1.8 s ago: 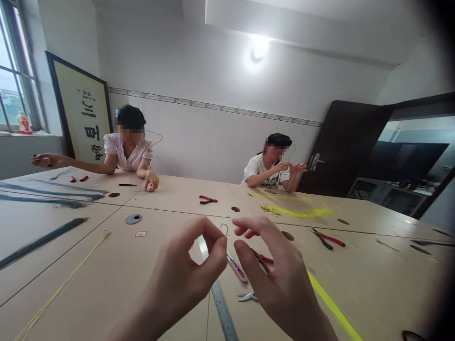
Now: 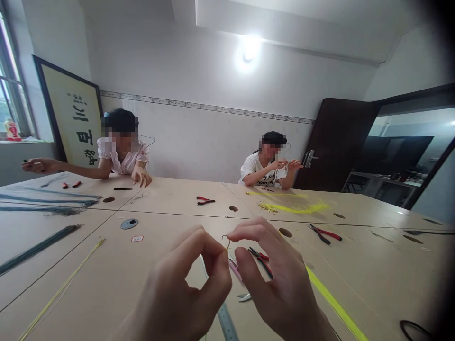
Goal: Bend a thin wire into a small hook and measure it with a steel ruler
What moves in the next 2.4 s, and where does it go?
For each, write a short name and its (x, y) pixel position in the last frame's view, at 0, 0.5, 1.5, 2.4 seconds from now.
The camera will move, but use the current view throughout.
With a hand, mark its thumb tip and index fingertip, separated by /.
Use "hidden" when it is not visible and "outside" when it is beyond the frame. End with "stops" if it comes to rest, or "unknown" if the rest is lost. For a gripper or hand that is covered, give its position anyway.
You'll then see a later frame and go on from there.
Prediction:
small wire hook: (227, 241) (229, 245) (229, 246) (216, 232)
left hand: (212, 251)/(218, 271) (215, 253)/(221, 278) (213, 251)/(220, 270) (205, 242)/(212, 258)
right hand: (240, 248)/(229, 246) (233, 253)/(228, 260) (237, 251)/(232, 260) (252, 242)/(254, 214)

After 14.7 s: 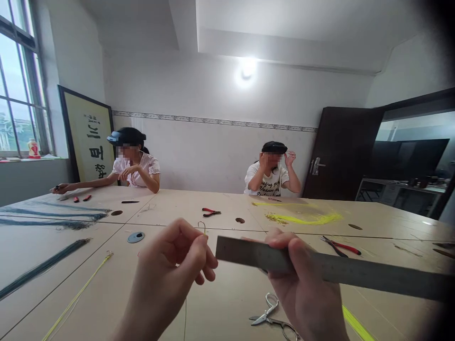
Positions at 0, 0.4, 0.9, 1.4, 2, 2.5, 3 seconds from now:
small wire hook: (202, 226) (219, 245) (218, 246) (218, 246) (212, 247) (214, 250) (217, 250)
steel ruler: (331, 268) (354, 293) (375, 330) (329, 275) (313, 274) (279, 248) (255, 245)
left hand: (205, 238)/(204, 258) (212, 253)/(219, 268) unknown
right hand: (290, 236)/(273, 245) (315, 254)/(289, 284) (251, 318)/(259, 307) (267, 257)/(263, 273) (257, 250)/(246, 284) (242, 262)/(247, 339) (223, 294)/outside

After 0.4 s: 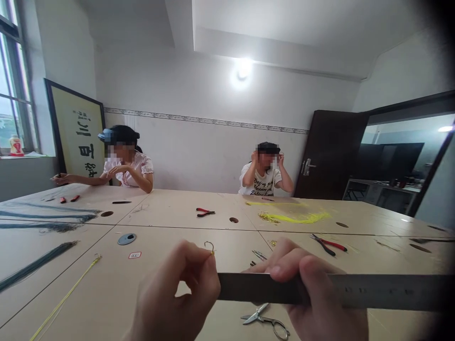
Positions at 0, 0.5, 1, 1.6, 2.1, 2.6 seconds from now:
steel ruler: (338, 291) (355, 327) (314, 274) (300, 273) (269, 248) (246, 245)
right hand: (302, 254)/(277, 284) (239, 320)/(246, 308) (256, 257)/(252, 273) (247, 251)/(235, 284) (233, 262)/(236, 339) (214, 294)/outside

